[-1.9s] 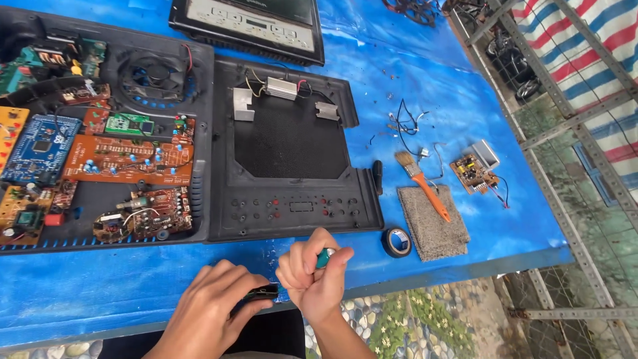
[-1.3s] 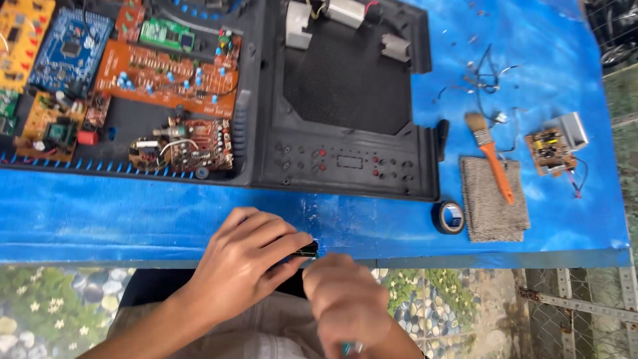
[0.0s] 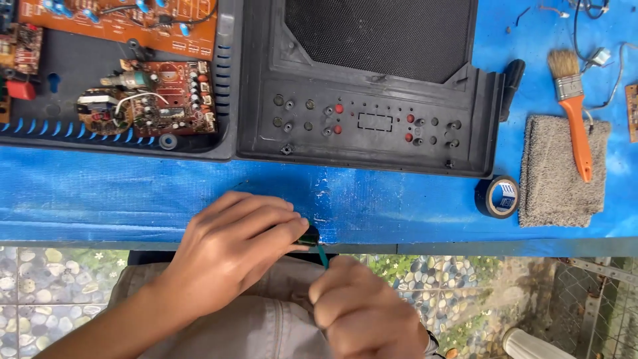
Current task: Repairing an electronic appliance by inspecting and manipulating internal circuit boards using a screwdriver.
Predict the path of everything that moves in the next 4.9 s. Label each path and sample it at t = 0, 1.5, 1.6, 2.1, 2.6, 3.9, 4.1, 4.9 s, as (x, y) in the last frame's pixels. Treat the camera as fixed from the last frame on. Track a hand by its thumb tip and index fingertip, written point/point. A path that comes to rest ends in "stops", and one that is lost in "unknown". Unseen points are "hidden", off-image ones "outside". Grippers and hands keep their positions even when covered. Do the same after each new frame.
teal screwdriver: (325, 259) (413, 288) (409, 285) (421, 275) (418, 303) (439, 305) (438, 313) (440, 244)
small black module with green circuit board: (306, 237) (293, 231) (295, 229) (297, 227) (296, 229) (295, 228) (295, 227) (281, 224)
left hand: (297, 238)/(299, 231) (303, 245)/(296, 242) (304, 244)/(296, 238) (302, 240)/(300, 232) (302, 236)/(305, 228) (306, 243)/(295, 228) (305, 242)/(294, 228) (295, 242)/(290, 222)
right hand: (340, 336)/(354, 357) (473, 294)/(380, 283) (477, 300)/(385, 288) (481, 284)/(398, 278) (466, 312)/(399, 302) (486, 305)/(411, 296) (499, 326)/(411, 311) (558, 306)/(515, 280)

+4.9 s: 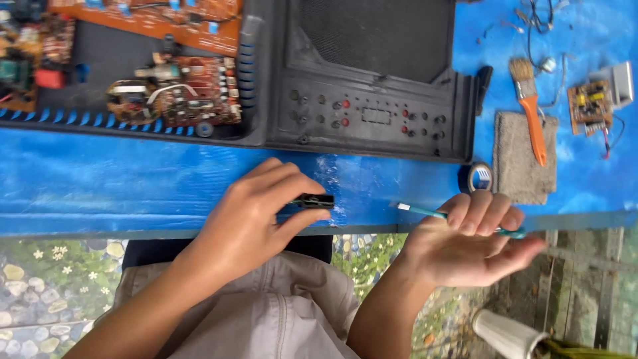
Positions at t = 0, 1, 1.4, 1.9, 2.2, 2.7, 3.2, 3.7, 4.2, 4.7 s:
teal screwdriver: (443, 215) (463, 256) (460, 259) (478, 255) (474, 258) (470, 256) (460, 256) (456, 257) (464, 257) (475, 268)
right hand: (538, 253)/(505, 236) (484, 273)/(471, 269) (481, 275)/(467, 271) (484, 278)/(479, 276) (484, 279)/(480, 282) (483, 276)/(476, 277) (470, 269)/(469, 274) (468, 270)/(467, 275) (478, 276)/(471, 277) (489, 289)/(479, 287)

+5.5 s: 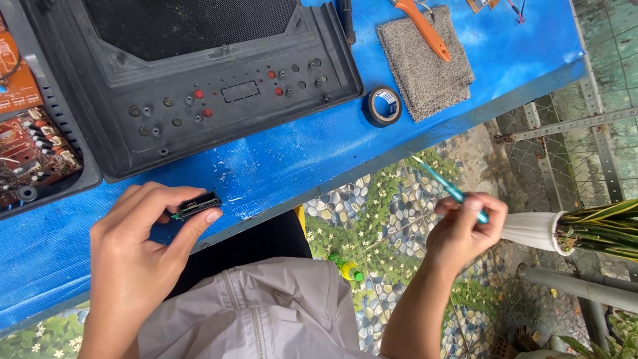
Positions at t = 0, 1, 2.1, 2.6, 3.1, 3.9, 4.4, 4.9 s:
teal screwdriver: (451, 189) (422, 187) (423, 174) (415, 193) (433, 199) (422, 208) (405, 262) (396, 239)
small black module with green circuit board: (197, 205) (199, 205) (198, 206) (198, 206) (201, 213) (277, 211) (267, 208) (262, 209)
left hand: (218, 213)/(204, 198) (219, 215)/(207, 198) (218, 214)/(206, 200) (218, 215)/(205, 201) (208, 219)/(219, 186) (309, 196)/(305, 187) (306, 193)/(303, 186) (303, 196)/(302, 193)
right hand: (460, 192)/(460, 196) (426, 194)/(436, 183) (431, 174)/(433, 176) (411, 202)/(414, 201) (440, 205)/(436, 193) (427, 217)/(426, 204) (396, 238)/(394, 231) (385, 245)/(402, 229)

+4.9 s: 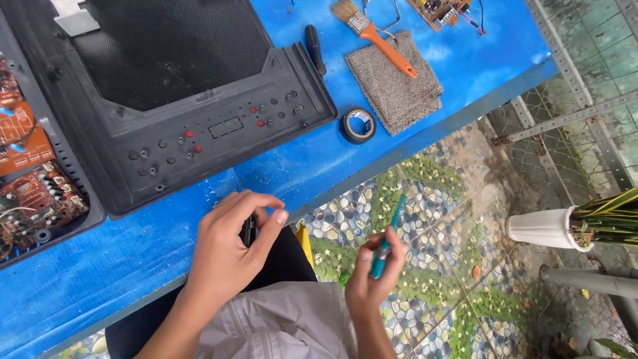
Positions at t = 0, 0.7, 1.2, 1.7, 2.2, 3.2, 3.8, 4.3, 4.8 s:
teal screwdriver: (386, 247) (397, 255) (423, 252) (430, 254) (458, 239) (182, 233) (201, 225) (210, 199) (224, 198)
small black module with green circuit board: (248, 230) (316, 221) (330, 224) (336, 228) (344, 252) outside (130, 253) (93, 267) (136, 244)
left hand: (284, 215)/(284, 212) (363, 220)/(360, 192) (372, 219)/(367, 214) (378, 222)/(376, 230) (375, 244)/(364, 249) outside/(24, 219) (118, 283)/(74, 234) (108, 286)/(76, 242) (147, 260)/(129, 229)
right hand: (376, 255)/(390, 237) (408, 270)/(404, 257) (431, 272)/(429, 256) (444, 275)/(438, 261) (465, 262)/(465, 246) (144, 259)/(160, 247) (158, 255)/(176, 233) (219, 190)/(200, 173) (257, 194)/(221, 159)

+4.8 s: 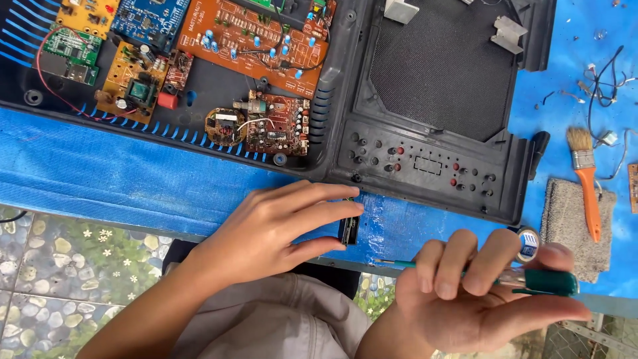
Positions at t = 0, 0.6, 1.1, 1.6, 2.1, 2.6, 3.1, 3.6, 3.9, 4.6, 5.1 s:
teal screwdriver: (498, 277) (477, 256) (472, 265) (462, 293) (485, 274) (437, 241) (394, 264) (374, 253) (378, 240) (362, 286) (411, 286)
small black module with green circuit board: (349, 225) (348, 224) (347, 229) (347, 238) (348, 230) (344, 232) (340, 238) (329, 218) (335, 211) (329, 239) (351, 265)
left hand: (342, 242)/(359, 212) (340, 244)/(356, 208) (342, 249)/(344, 213) (338, 252)/(343, 227) (348, 252)/(355, 215) (343, 256)/(350, 217) (345, 286)/(347, 216) (309, 221)/(314, 213) (315, 220)/(310, 217) (311, 231)/(292, 244) (338, 258)/(320, 278)
right hand: (557, 313)/(537, 253) (548, 289)/(479, 268) (558, 307)/(483, 276) outside/(479, 317) (534, 307)/(469, 281) (399, 237)/(403, 215) (351, 246)/(360, 224) (340, 226)/(354, 239) (345, 222)/(358, 221) (333, 256)/(353, 250) (350, 300)/(377, 231)

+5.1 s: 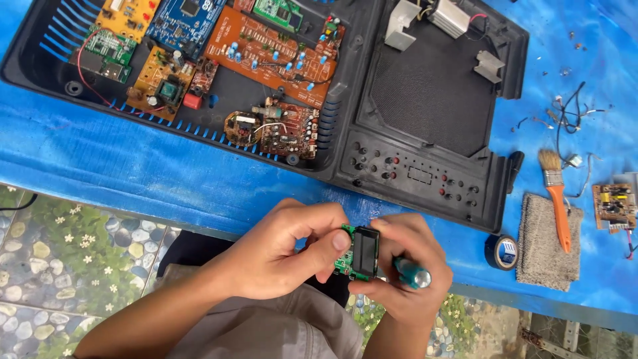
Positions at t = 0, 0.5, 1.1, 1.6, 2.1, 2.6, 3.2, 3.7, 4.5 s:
teal screwdriver: (409, 272) (525, 239) (496, 180) (461, 193) (456, 204) (449, 212) (458, 193) (469, 176) (485, 173)
small black module with green circuit board: (357, 251) (472, 209) (475, 146) (447, 152) (446, 159) (442, 162) (445, 143) (441, 128) (440, 145)
left hand: (350, 239)/(330, 261) (490, 200)/(443, 212) (490, 149)/(465, 135) (446, 152)/(436, 140) (442, 161)/(425, 154) (438, 167)/(420, 162) (442, 152)/(422, 144) (444, 130)/(417, 135) (450, 106)/(417, 137)
right hand: (354, 285)/(379, 224) (440, 235)/(491, 169) (450, 198)/(480, 115) (430, 175)/(441, 129) (437, 175)/(435, 134) (437, 176)/(432, 140) (446, 159)/(432, 129) (442, 142)/(423, 128) (453, 151)/(425, 119)

